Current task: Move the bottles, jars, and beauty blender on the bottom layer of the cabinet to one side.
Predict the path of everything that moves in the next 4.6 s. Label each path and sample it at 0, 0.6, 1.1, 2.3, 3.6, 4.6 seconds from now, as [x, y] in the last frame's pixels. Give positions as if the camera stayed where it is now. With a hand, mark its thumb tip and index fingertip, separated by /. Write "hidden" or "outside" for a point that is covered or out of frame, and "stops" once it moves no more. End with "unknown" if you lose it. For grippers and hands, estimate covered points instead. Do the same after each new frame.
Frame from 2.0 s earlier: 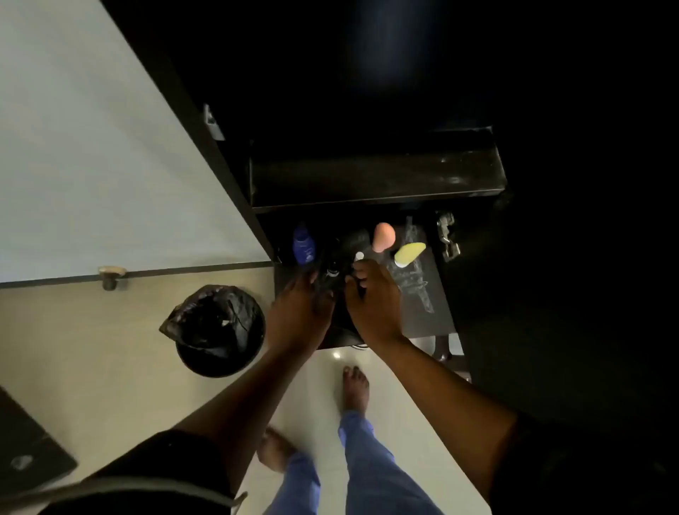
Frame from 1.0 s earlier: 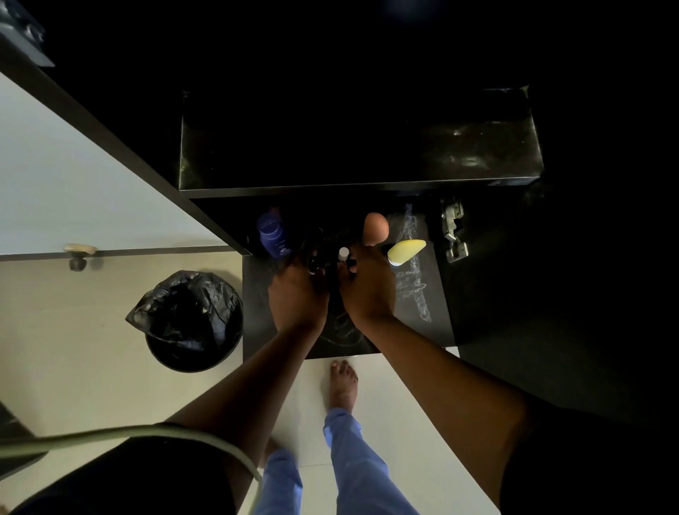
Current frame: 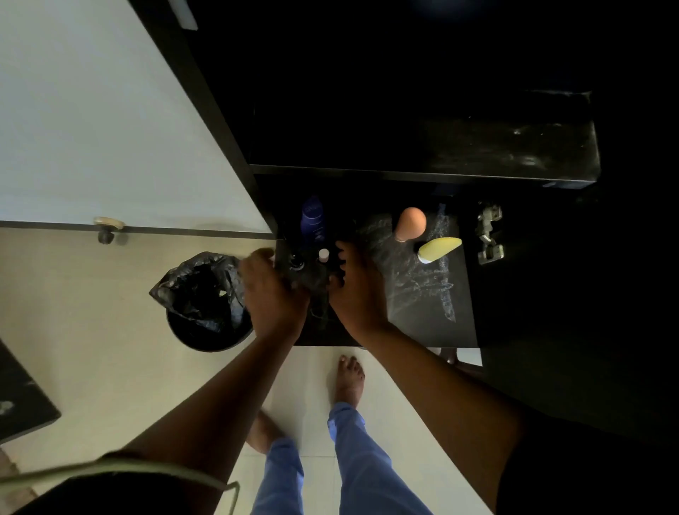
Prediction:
pink beauty blender: [410, 224] [410, 224] [406, 225] [287, 286] stops
yellow cosmetic tube: [439, 250] [439, 250] [436, 249] [329, 284] stops
left hand: [297, 278]/[278, 259] [395, 265]/[385, 236] [409, 243]/[394, 217] [301, 295]/[283, 278] [318, 325]/[281, 277] [308, 335]/[261, 289]
right hand: [334, 274]/[336, 243] [412, 264]/[454, 258] [415, 251]/[440, 249] [314, 291]/[332, 270] [331, 220]/[317, 192] [348, 291]/[350, 280]

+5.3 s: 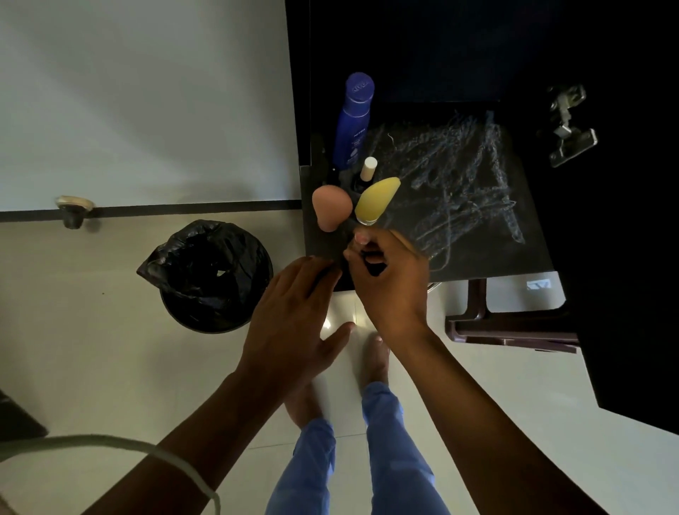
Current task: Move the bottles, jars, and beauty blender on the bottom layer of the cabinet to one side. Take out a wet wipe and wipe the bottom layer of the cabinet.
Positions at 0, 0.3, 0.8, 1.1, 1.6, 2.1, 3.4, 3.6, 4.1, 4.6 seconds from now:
left hand: [352, 326]/[335, 272] [372, 356]/[359, 282] unknown
right hand: [351, 247]/[357, 233] [381, 273]/[403, 228] unknown

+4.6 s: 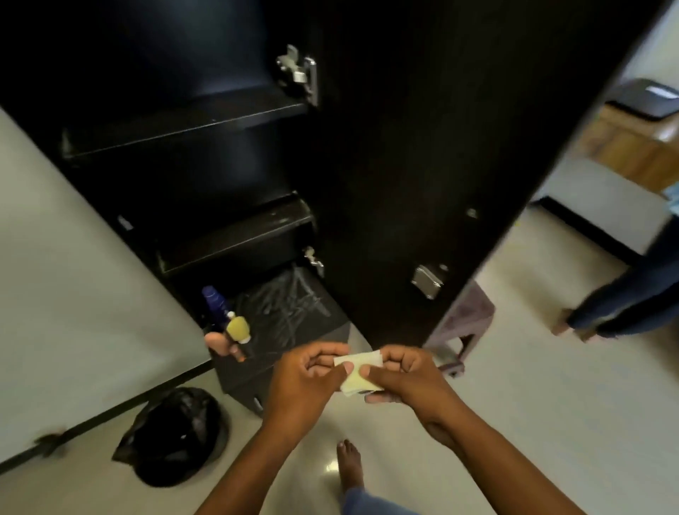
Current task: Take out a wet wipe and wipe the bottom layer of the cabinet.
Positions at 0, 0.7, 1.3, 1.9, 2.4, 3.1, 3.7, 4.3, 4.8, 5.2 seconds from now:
pale yellow wet wipe: [359, 372] [302, 297] [294, 289] [281, 274] [290, 266] [300, 261] [322, 301] [302, 269] [326, 306] [308, 279]
left hand: [347, 367]/[345, 351] [300, 313]/[283, 293] [296, 331]/[271, 311] [299, 331]/[273, 305] [300, 332]/[275, 306] [300, 332]/[273, 306] [302, 330]/[275, 305] [302, 339]/[275, 310] [303, 331]/[272, 307] [302, 329]/[272, 302]
right hand: [365, 369]/[364, 360] [303, 293]/[305, 289] [294, 305]/[290, 288] [277, 284]/[279, 271] [280, 279]/[290, 267] [286, 277]/[301, 261] [305, 321]/[321, 300] [283, 287]/[304, 268] [310, 331]/[326, 307] [290, 301]/[309, 280]

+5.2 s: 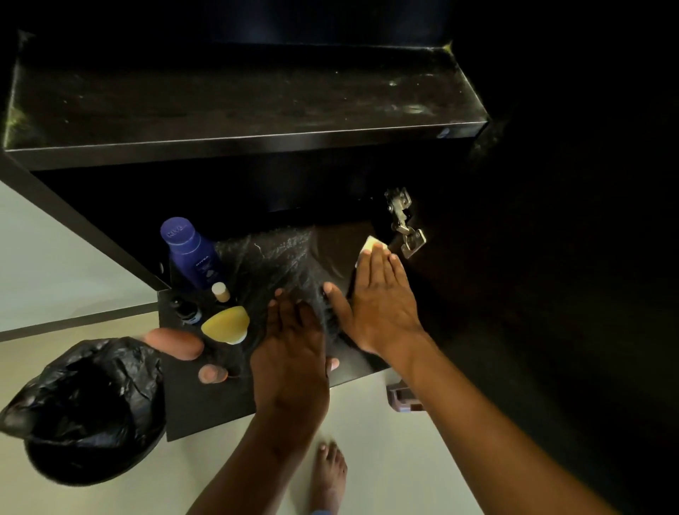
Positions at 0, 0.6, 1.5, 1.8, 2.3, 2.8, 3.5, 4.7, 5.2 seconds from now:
pale yellow wet wipe: [372, 251] [291, 225] [315, 226] [342, 334] [354, 318] [336, 301] [379, 347] [282, 290] [272, 228]
left hand: [344, 348]/[298, 281] [343, 350]/[308, 289] [338, 402]/[316, 346] [334, 400]/[313, 346] [333, 401]/[310, 345] [327, 400]/[315, 347] [335, 417]/[311, 353] [315, 442]/[298, 398] [318, 454]/[294, 399]
right hand: [330, 283]/[369, 249] [284, 247]/[285, 221] [307, 250]/[310, 223] [341, 373]/[337, 332] [347, 364]/[350, 318] [329, 345]/[332, 301] [361, 400]/[373, 353] [289, 329]/[285, 289] [272, 260]/[270, 226]

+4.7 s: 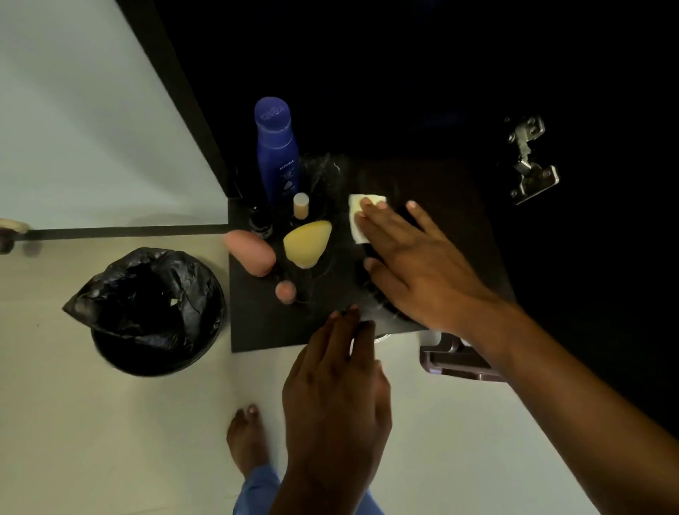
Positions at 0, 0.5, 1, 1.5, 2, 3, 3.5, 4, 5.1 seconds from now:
pale yellow wet wipe: [366, 216] [360, 143] [358, 183] [377, 290] [377, 170] [441, 246] [376, 309] [355, 318] [310, 312]
left hand: [380, 383]/[366, 337] [380, 396]/[360, 336] [380, 401]/[362, 339] [378, 382]/[360, 334] [371, 383]/[356, 330] [370, 377]/[353, 328] [302, 406]/[284, 353] [298, 393]/[285, 345] [286, 372]/[282, 344]
right hand: [370, 260]/[365, 217] [355, 182]/[355, 142] [365, 218]/[357, 182] [395, 343]/[377, 292] [373, 209]/[374, 169] [429, 290]/[435, 248] [388, 360]/[379, 309] [366, 379]/[354, 320] [319, 360]/[309, 311]

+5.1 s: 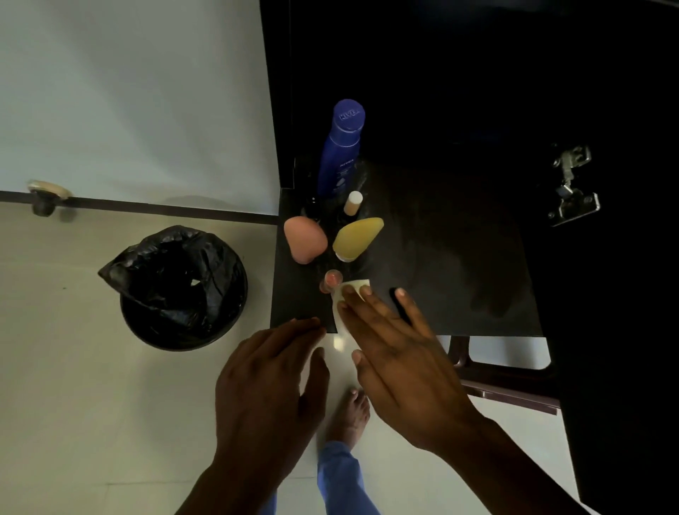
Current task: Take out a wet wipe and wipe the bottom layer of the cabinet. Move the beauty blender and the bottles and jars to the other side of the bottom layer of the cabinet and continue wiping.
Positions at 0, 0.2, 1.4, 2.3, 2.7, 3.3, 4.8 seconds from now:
pink beauty blender: [306, 239] [306, 239] [284, 242] [489, 150] stops
yellow cosmetic tube: [356, 238] [356, 238] [356, 238] [356, 238] [356, 238] [356, 238] [525, 190]
small dark bottle with black cap: [312, 208] [312, 208] [312, 208] [312, 208] [312, 208] [312, 208] [462, 188]
small orange lip balm tube: [331, 280] [331, 280] [399, 279] [509, 166] [503, 170] stops
pale yellow wet wipe: [350, 303] [351, 306] [362, 293] stops
left hand: [323, 355]/[318, 330] [299, 323]/[299, 309] [321, 264]/[275, 232] [490, 169]/[465, 150] [491, 172]/[458, 146] [321, 263]/[341, 253] [468, 191]/[459, 168]
right hand: [354, 348]/[346, 303] [362, 341]/[369, 309] [390, 280]/[397, 267] [498, 172]/[518, 158] [486, 182]/[525, 156] [362, 268]/[378, 221] [486, 203]/[535, 188]

